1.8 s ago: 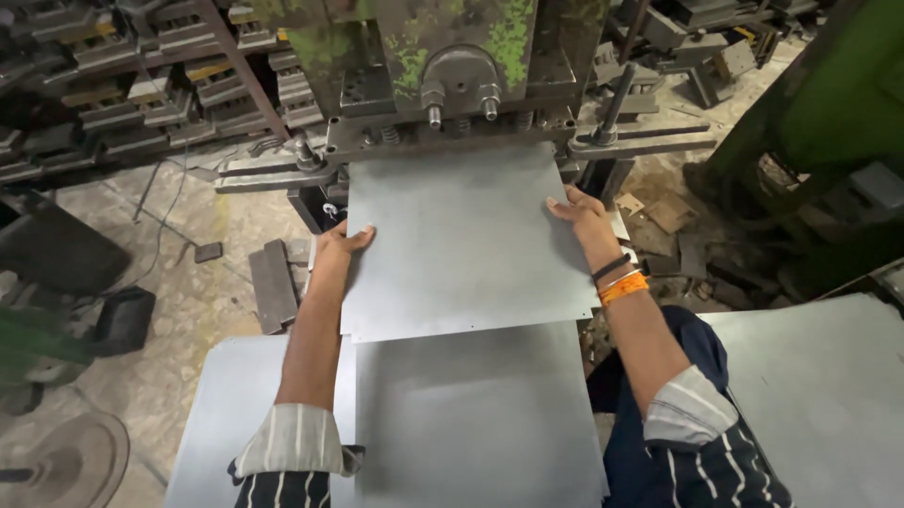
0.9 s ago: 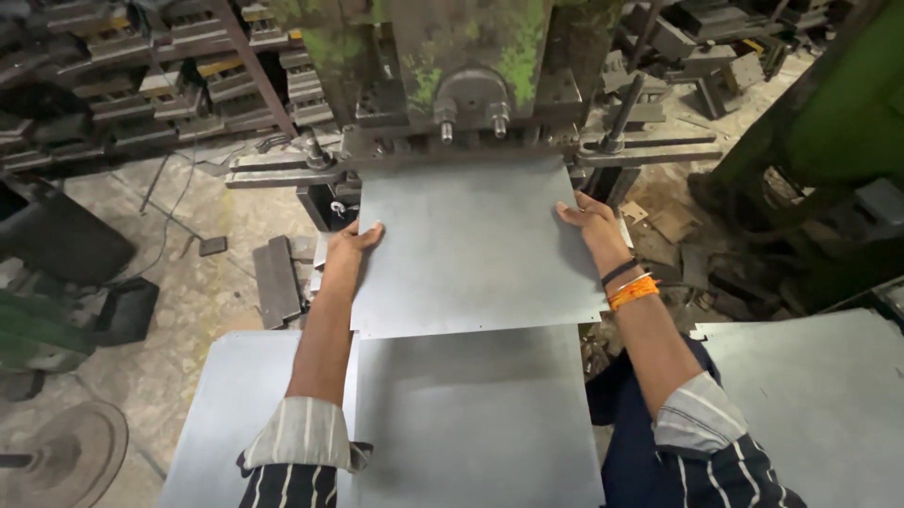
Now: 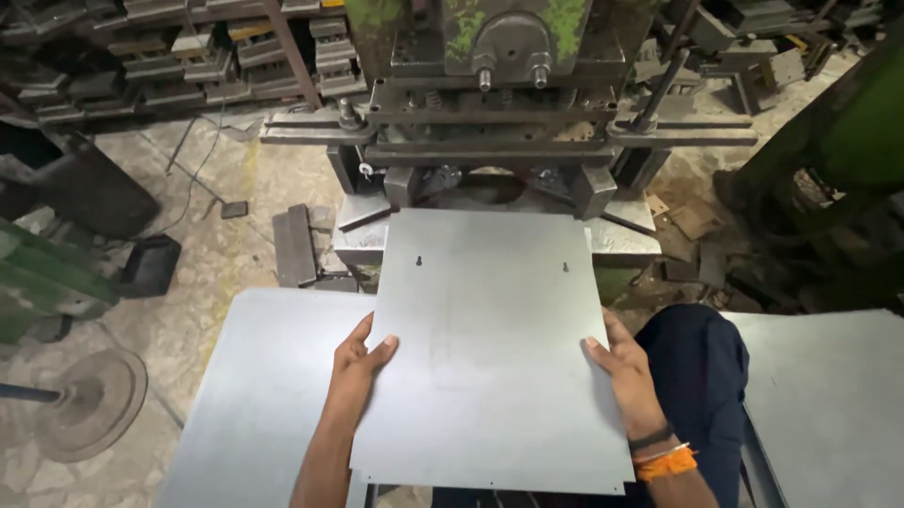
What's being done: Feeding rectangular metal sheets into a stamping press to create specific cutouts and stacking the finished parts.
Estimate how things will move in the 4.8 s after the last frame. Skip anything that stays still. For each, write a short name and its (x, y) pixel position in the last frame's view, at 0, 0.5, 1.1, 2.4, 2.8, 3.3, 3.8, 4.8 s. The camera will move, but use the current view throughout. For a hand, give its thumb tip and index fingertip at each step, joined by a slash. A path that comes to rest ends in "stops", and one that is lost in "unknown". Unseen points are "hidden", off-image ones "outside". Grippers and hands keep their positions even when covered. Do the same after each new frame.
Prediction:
notched grey metal sheet: (490, 339) (493, 377) (493, 377) (493, 377) (493, 377) (493, 377) (493, 377) hidden
notched grey metal sheet: (275, 395) (275, 395) (282, 459) (506, 218) (503, 213) (503, 212) (499, 213) (494, 384)
left hand: (393, 345)/(380, 313) (326, 333)/(315, 316) (178, 413)/(175, 451) (419, 224)/(410, 207) (425, 211)/(412, 196) (425, 213)/(414, 201) (412, 216)/(403, 204) (374, 354)/(346, 314)
right hand: (588, 346)/(586, 310) (459, 343)/(452, 319) (307, 453)/(294, 430) (583, 203)/(590, 186) (588, 190)/(591, 182) (581, 190)/(585, 182) (578, 188)/(581, 180) (574, 345)/(584, 310)

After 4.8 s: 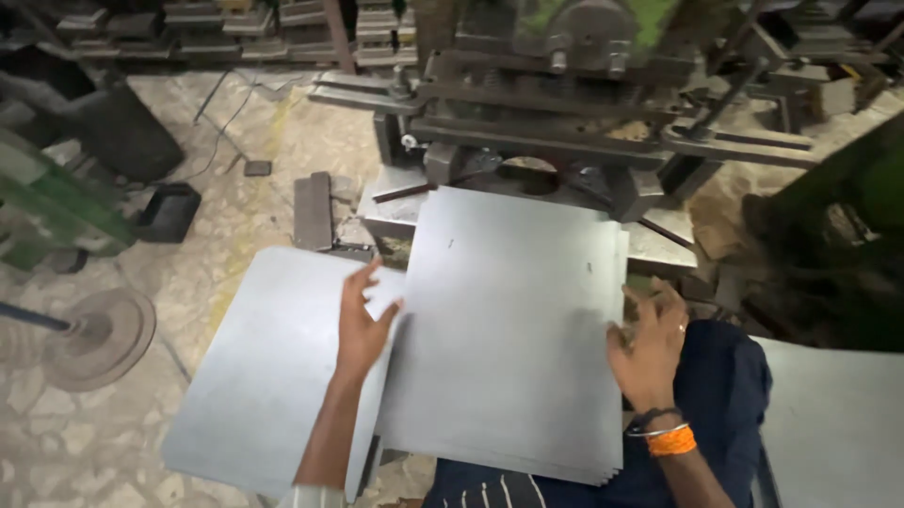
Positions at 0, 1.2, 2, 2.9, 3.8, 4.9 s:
notched grey metal sheet: (282, 367) (346, 320) (553, 198) (552, 201) (526, 330) (524, 352)
notched grey metal sheet: hidden (337, 313) (337, 313) (337, 313) (337, 313) (273, 346)
left hand: (403, 305)/(380, 260) (235, 277)/(245, 293) (466, 176)/(457, 162) (466, 178)/(460, 170) (436, 327)/(419, 291) (160, 296)/(162, 321)
right hand: (607, 326)/(624, 291) (456, 335)/(442, 308) (637, 179)/(640, 171) (633, 180)/(639, 183) (621, 350)/(631, 318) (393, 348)/(384, 320)

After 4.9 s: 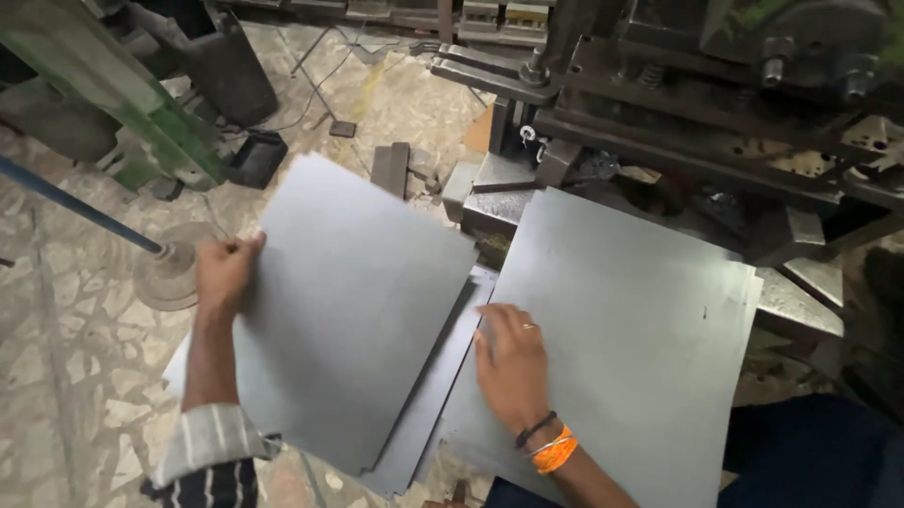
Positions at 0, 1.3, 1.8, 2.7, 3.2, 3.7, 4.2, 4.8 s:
notched grey metal sheet: (353, 310) (669, 212) (682, 212) (657, 241) (601, 400) stops
notched grey metal sheet: (431, 395) (431, 395) (431, 395) (431, 395) (431, 395) (376, 366) (363, 315) (692, 279)
left hand: (257, 239)/(254, 263) (584, 171)/(571, 156) (586, 168)/(576, 154) (573, 215)/(553, 199) (496, 305)/(478, 270) (332, 304)/(283, 317) (263, 237)/(256, 261) (573, 265)/(557, 219)
right hand: (480, 342)/(477, 311) (783, 219)/(787, 206) (797, 205)/(801, 198) (777, 262)/(792, 238) (726, 398)/(763, 365) (435, 362)/(419, 341) (488, 351)/(484, 326) (773, 302)/(782, 282)

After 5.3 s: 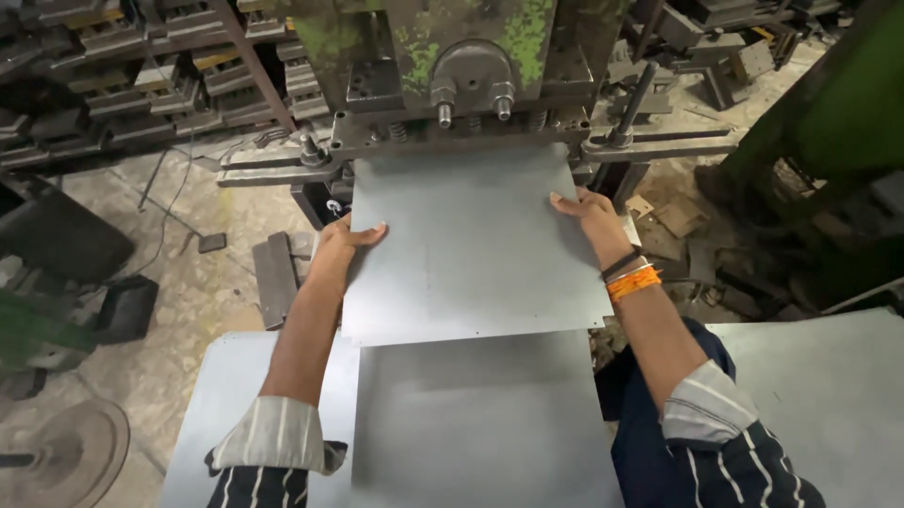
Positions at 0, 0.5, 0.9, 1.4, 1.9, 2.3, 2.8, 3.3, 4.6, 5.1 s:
notched grey metal sheet: (469, 240) (471, 239) (468, 243) (472, 255) (458, 399) stops
notched grey metal sheet: (247, 412) (247, 412) (247, 412) (247, 412) (247, 412) (247, 412) (221, 467) (449, 298) (470, 237) (470, 270)
left hand: (387, 231)/(376, 217) (391, 229)/(379, 216) (385, 228)/(376, 215) (395, 241)/(380, 229) (349, 384)/(337, 354) (237, 414)/(179, 419) (95, 436)/(94, 466) (341, 339)/(332, 292) (386, 223)/(377, 212) (387, 303)/(362, 276)
right hand: (548, 202)/(553, 193) (549, 197)/(553, 196) (546, 202)/(554, 201) (550, 209)/(552, 196) (554, 368)/(581, 322) (315, 443)/(302, 429) (331, 441)/(329, 418) (549, 310)/(553, 285) (538, 197)/(553, 203) (545, 276)/(564, 233)

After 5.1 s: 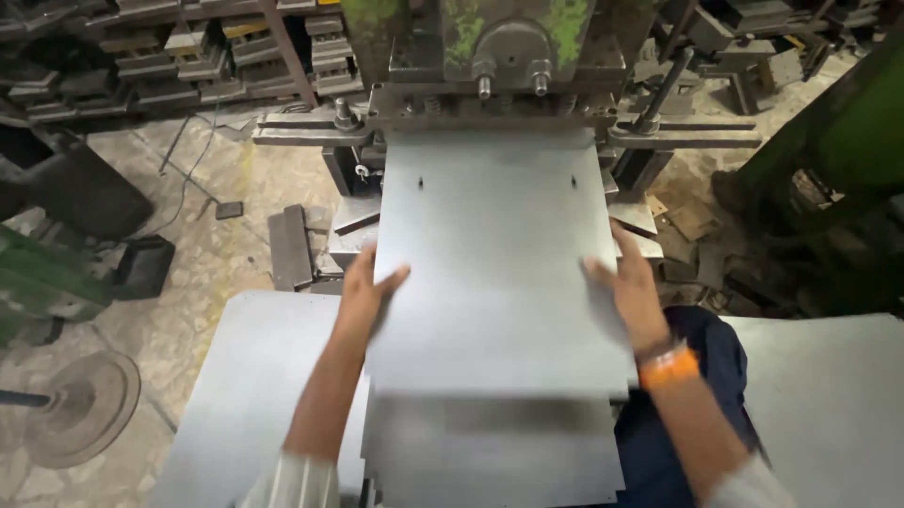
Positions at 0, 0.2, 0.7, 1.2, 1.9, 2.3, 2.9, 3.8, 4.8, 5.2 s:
notched grey metal sheet: (496, 254) (492, 347) (497, 396) (497, 396) (497, 396) (497, 396) (497, 396) (497, 396) hidden hidden
notched grey metal sheet: (258, 395) (258, 395) (258, 395) (239, 446) (460, 307) (509, 234) (509, 219) (504, 223) (501, 377) (501, 377)
notched grey metal sheet: hidden hidden hidden (267, 386) (267, 386) (267, 386) (267, 386) (267, 386) (267, 386) (290, 448)
left hand: (415, 277)/(391, 249) (399, 371)/(374, 332) (286, 364)/(252, 355) (132, 410)/(127, 428) (338, 320)/(342, 294) (422, 234)/(414, 218) (423, 210)/(411, 195) (415, 207)/(407, 193) (316, 352)/(300, 334) (186, 408)/(155, 433)
right hand: (574, 264)/(596, 224) (585, 363)/(603, 314) (368, 388)/(365, 356) (306, 420)/(347, 396) (555, 306)/(564, 280) (594, 215)/(599, 203) (593, 192)/(595, 184) (595, 193)/(600, 190) (387, 388)/(378, 354) (304, 411)/(321, 388)

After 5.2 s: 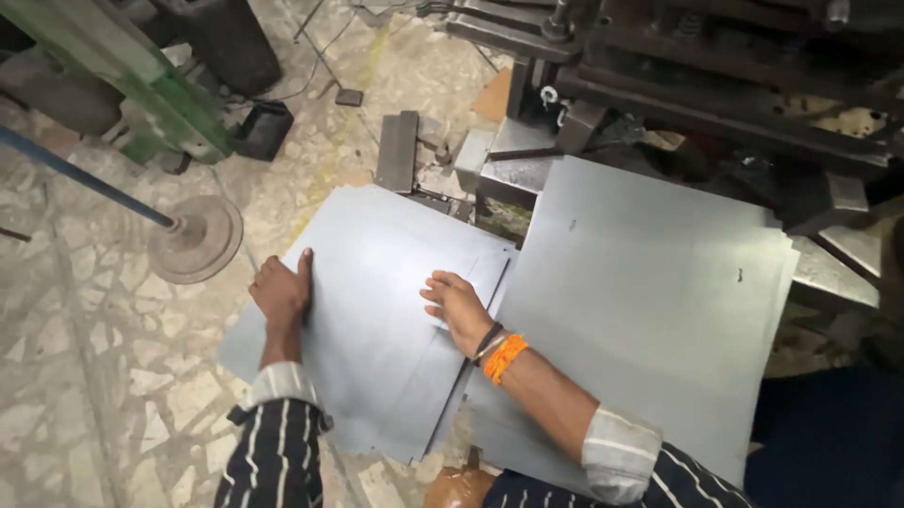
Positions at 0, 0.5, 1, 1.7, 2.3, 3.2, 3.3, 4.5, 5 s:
notched grey metal sheet: (388, 317) (386, 263) (688, 216) (691, 174) (704, 168) (711, 165) (715, 165) (650, 310) (650, 310)
notched grey metal sheet: hidden hidden (389, 254) (389, 254) (389, 254) (389, 254) (389, 254) (363, 292) (482, 229)
left hand: (309, 251)/(277, 263) (277, 198)/(277, 227) (575, 202)/(569, 164) (594, 139)/(581, 132) (600, 128)/(589, 116) (603, 124)/(590, 115) (607, 126)/(595, 117) (302, 226)/(279, 250) (358, 170)/(362, 173)
right hand: (425, 288)/(437, 274) (444, 315)/(439, 308) (821, 260)/(828, 236) (817, 189)/(825, 186) (815, 165)/(822, 157) (820, 151)/(831, 137) (823, 152)/(838, 133) (445, 256)/(456, 271) (571, 257)/(586, 234)

